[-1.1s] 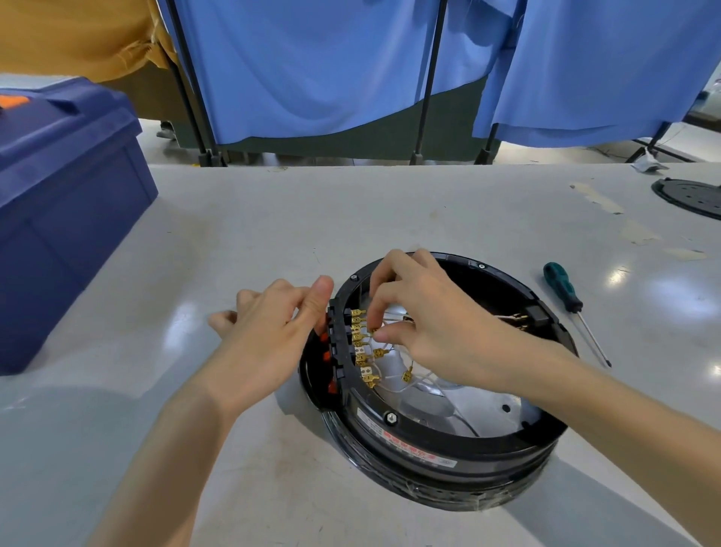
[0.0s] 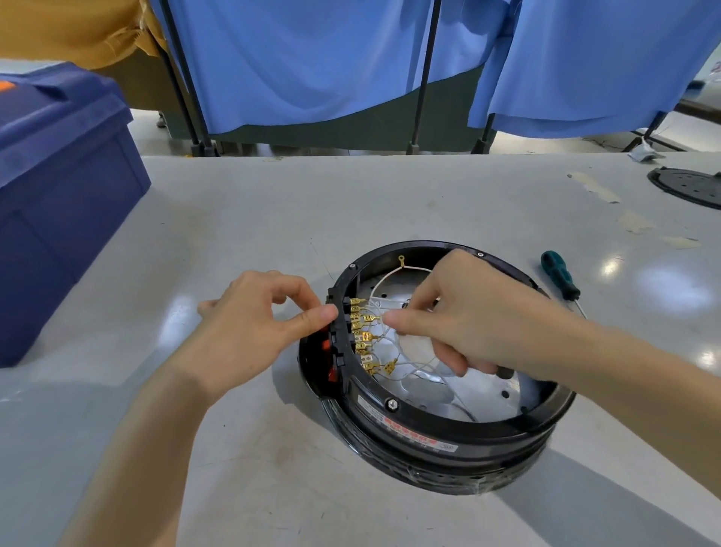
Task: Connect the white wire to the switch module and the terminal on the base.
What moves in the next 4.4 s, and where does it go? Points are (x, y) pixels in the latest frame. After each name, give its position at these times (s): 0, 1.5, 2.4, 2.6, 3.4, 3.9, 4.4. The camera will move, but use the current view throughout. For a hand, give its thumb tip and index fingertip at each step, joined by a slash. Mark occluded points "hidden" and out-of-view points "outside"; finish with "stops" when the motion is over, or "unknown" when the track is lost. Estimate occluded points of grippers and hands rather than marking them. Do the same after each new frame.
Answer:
white wire with brass connector: (381, 319) (371, 311) (364, 307) (364, 307) (377, 307) stops
white wire with brass connector: (379, 338) (379, 338) (379, 338) (379, 338) (368, 321) (372, 322) (377, 322)
left hand: (340, 306)/(325, 318) (340, 296)/(319, 344) (346, 295)/(321, 339) (344, 294)/(320, 342) (354, 298)/(333, 338) (355, 297)/(336, 337) (354, 298)/(330, 352)
right hand: (376, 312)/(406, 348) (371, 315)/(365, 331) (360, 312)/(367, 318) (357, 315)/(365, 320) (367, 329)/(413, 333) (372, 331)/(425, 333) (374, 328)/(382, 340)

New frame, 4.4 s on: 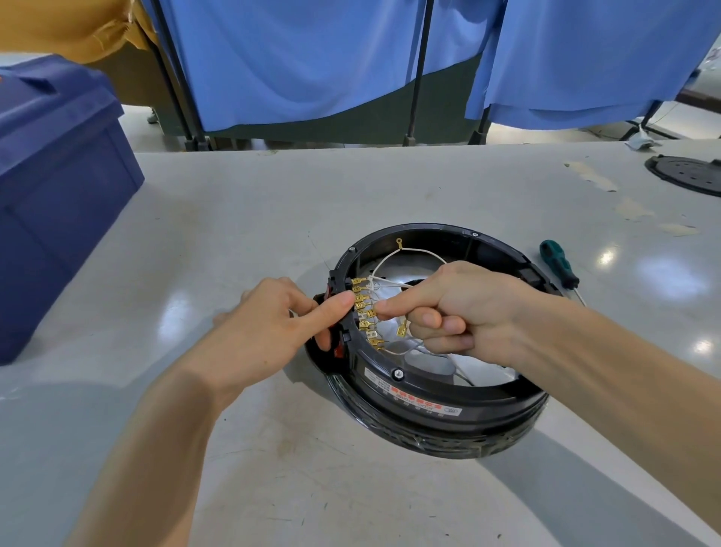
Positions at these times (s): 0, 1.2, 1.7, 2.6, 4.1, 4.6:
white wire with brass connector: (406, 324) (406, 324) (406, 324) (399, 338) (389, 339) (382, 339)
left hand: (354, 289)/(330, 344) (359, 292)/(336, 342) (358, 293)/(332, 344) (377, 315)/(347, 363) (371, 320)/(354, 367) (370, 324)/(350, 371)
right hand: (374, 319)/(383, 331) (377, 320)/(386, 324) (369, 322)/(384, 323) (390, 343)/(412, 354) (380, 338)/(379, 348) (375, 340)/(384, 349)

